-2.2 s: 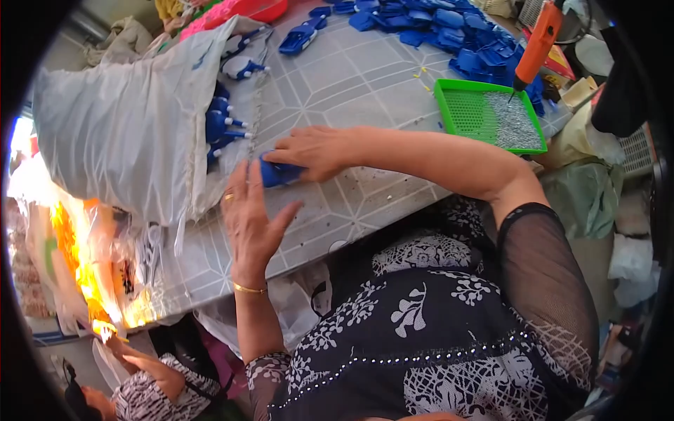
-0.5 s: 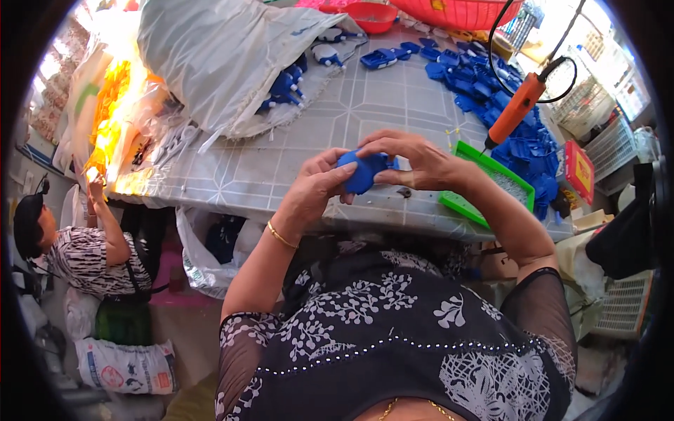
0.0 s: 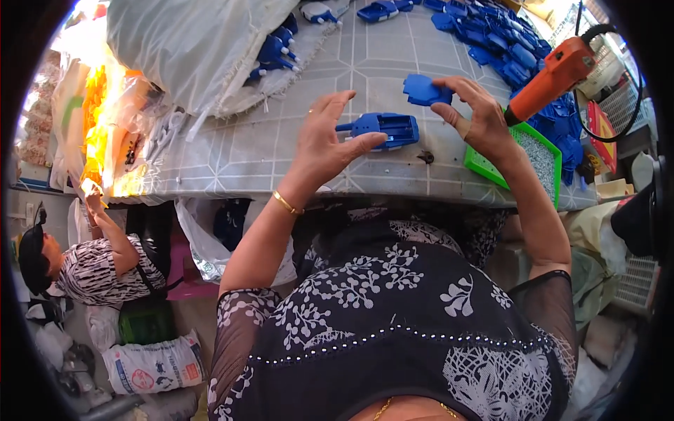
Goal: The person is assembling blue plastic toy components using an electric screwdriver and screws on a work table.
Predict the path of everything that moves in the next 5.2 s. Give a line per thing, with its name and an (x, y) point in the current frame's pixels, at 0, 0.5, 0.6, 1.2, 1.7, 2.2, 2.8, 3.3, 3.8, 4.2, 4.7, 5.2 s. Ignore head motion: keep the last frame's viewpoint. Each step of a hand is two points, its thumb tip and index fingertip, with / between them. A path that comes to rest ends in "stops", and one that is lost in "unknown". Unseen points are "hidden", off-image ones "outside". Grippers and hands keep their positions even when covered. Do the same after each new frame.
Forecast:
blue plastic cover: (425, 91) (399, 125) (398, 126) (397, 126) (406, 130) stops
orange electric screwdriver: (552, 80) (552, 80) (552, 80) (552, 80) (496, 58) (523, 90) (530, 96) (525, 96) (535, 100) (543, 99) (480, 75) (476, 73)
left hand: (379, 139)/(352, 92) (385, 151)/(378, 108) (386, 150)/(378, 108) (395, 150)/(387, 110) stops
right hand: (432, 115)/(433, 86) (415, 141)/(408, 116) (415, 142)/(406, 116) (417, 143)/(406, 117) (522, 44)/(512, 18) (516, 67)/(519, 67) (509, 88)/(515, 85) (517, 105)/(520, 98) (516, 86)/(522, 87) (541, 75)/(539, 82) (465, 44)/(471, 49) (458, 50)/(466, 58)

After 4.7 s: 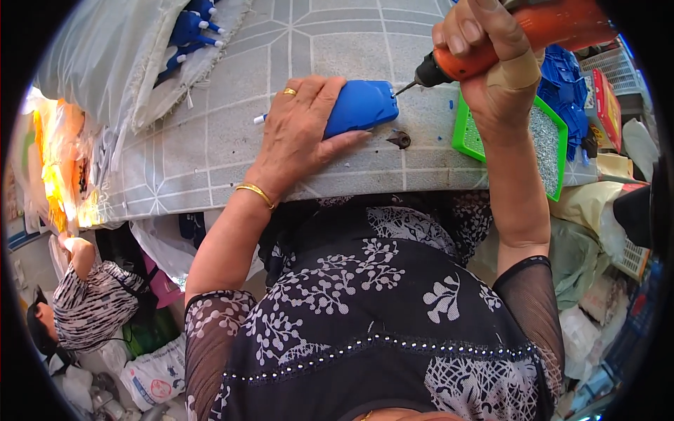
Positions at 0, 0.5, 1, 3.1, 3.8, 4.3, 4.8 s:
blue plastic toy body: (350, 107) (352, 107) (353, 107) (125, 173) hidden hidden hidden
blue plastic cover: (372, 103) (373, 103) (375, 102) (122, 163) hidden hidden hidden
orange electric screwdriver: (511, 40) (505, 36) (503, 42) (627, 80) stops
blue plastic toy body: outside outside outside outside outside (308, 48) (354, 93)
left hand: (361, 134)/(341, 80) (364, 134)/(342, 80) (365, 135)/(345, 80) (167, 198)/(139, 183) (162, 242)/(162, 235) (240, 138)/(220, 86) (342, 119)/(340, 61)
right hand: outside outside/(471, 5) (455, 0)/(467, 13) (542, 43)/(558, 33) outside (344, 75)/(334, 65) (523, 115)/(525, 107)

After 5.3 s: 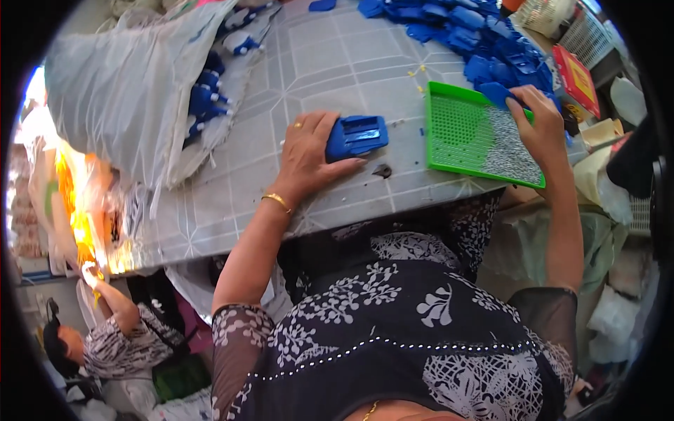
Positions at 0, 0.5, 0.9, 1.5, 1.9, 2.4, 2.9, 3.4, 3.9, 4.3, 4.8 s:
orange electric screwdriver: (512, 4) (512, 4) (512, 4) (512, 4) (512, 4) (512, 4) (478, 35) (488, 78) (477, 82) (474, 87) (481, 88)
blue plastic toy body: (352, 137) (336, 152) (328, 142) (324, 141) (324, 143) (337, 136) (349, 133) (352, 134) stops
blue plastic cover: (498, 95) (345, 135) (374, 120) (368, 127) (366, 131) (366, 128) (369, 130) stops
left hand: (359, 161)/(339, 113) (353, 146)/(365, 141) (362, 164)/(335, 116) (360, 154)/(340, 116) (362, 159)/(343, 116) (362, 153)/(344, 115) (359, 155)/(343, 116) (357, 154)/(341, 115) (358, 154)/(338, 116) (363, 156)/(344, 114) (363, 155)/(346, 115)
right hand: (511, 99)/(511, 93) (379, 166)/(361, 123) (390, 140)/(378, 108) (387, 143)/(369, 113) (385, 147)/(365, 119) (482, 63)/(505, 47) (477, 5)/(474, 2) (474, 72)/(477, 72) (467, 74)/(470, 74) (471, 82)/(474, 83) (484, 76)/(487, 83)

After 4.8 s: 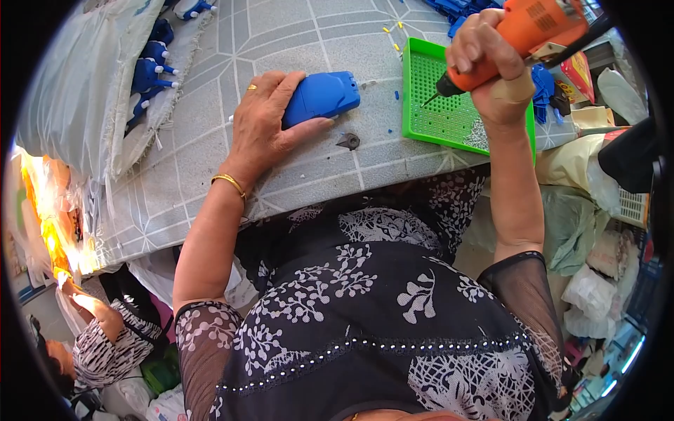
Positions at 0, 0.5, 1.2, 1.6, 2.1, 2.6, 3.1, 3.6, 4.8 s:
orange electric screwdriver: (508, 42) outside outside (358, 1) outside outside hidden hidden hidden
blue plastic toy body: (313, 100) (313, 100) (313, 100) (315, 99) (319, 98) (247, 96) (182, 269) hidden hidden
blue plastic cover: (335, 94) (334, 93) (335, 93) (336, 93) (340, 93) (264, 84) hidden hidden hidden
blue and white plastic toy body: (193, 8) (193, 8) (193, 8) (193, 8) (193, 8) (193, 8) (193, 8) (204, 3) (296, 68)
left hand: (324, 123)/(303, 76) (326, 122)/(302, 78) (328, 124)/(302, 79) (328, 123)/(302, 78) (332, 123)/(306, 77) (267, 123)/(226, 84) (173, 270)/(182, 267) (176, 260)/(165, 252) (287, 115)/(289, 67)
right hand: (489, 33)/(489, 43) outside outside outside outside outside (298, 22)/outside (229, 8)/(238, 4) outside

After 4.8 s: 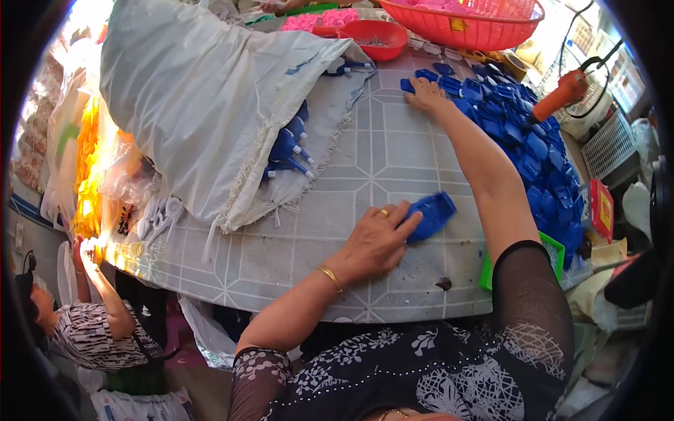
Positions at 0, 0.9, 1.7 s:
blue and white plastic toy body: (425, 217) (429, 247) (428, 250)
blue plastic cover: (411, 85) (432, 175) (452, 217)
left hand: (402, 246)/(417, 211) (420, 246)/(415, 215) (437, 243)/(423, 203)
right hand: (407, 97)/(412, 80) (434, 171)/(437, 161) (455, 242)/(460, 209)

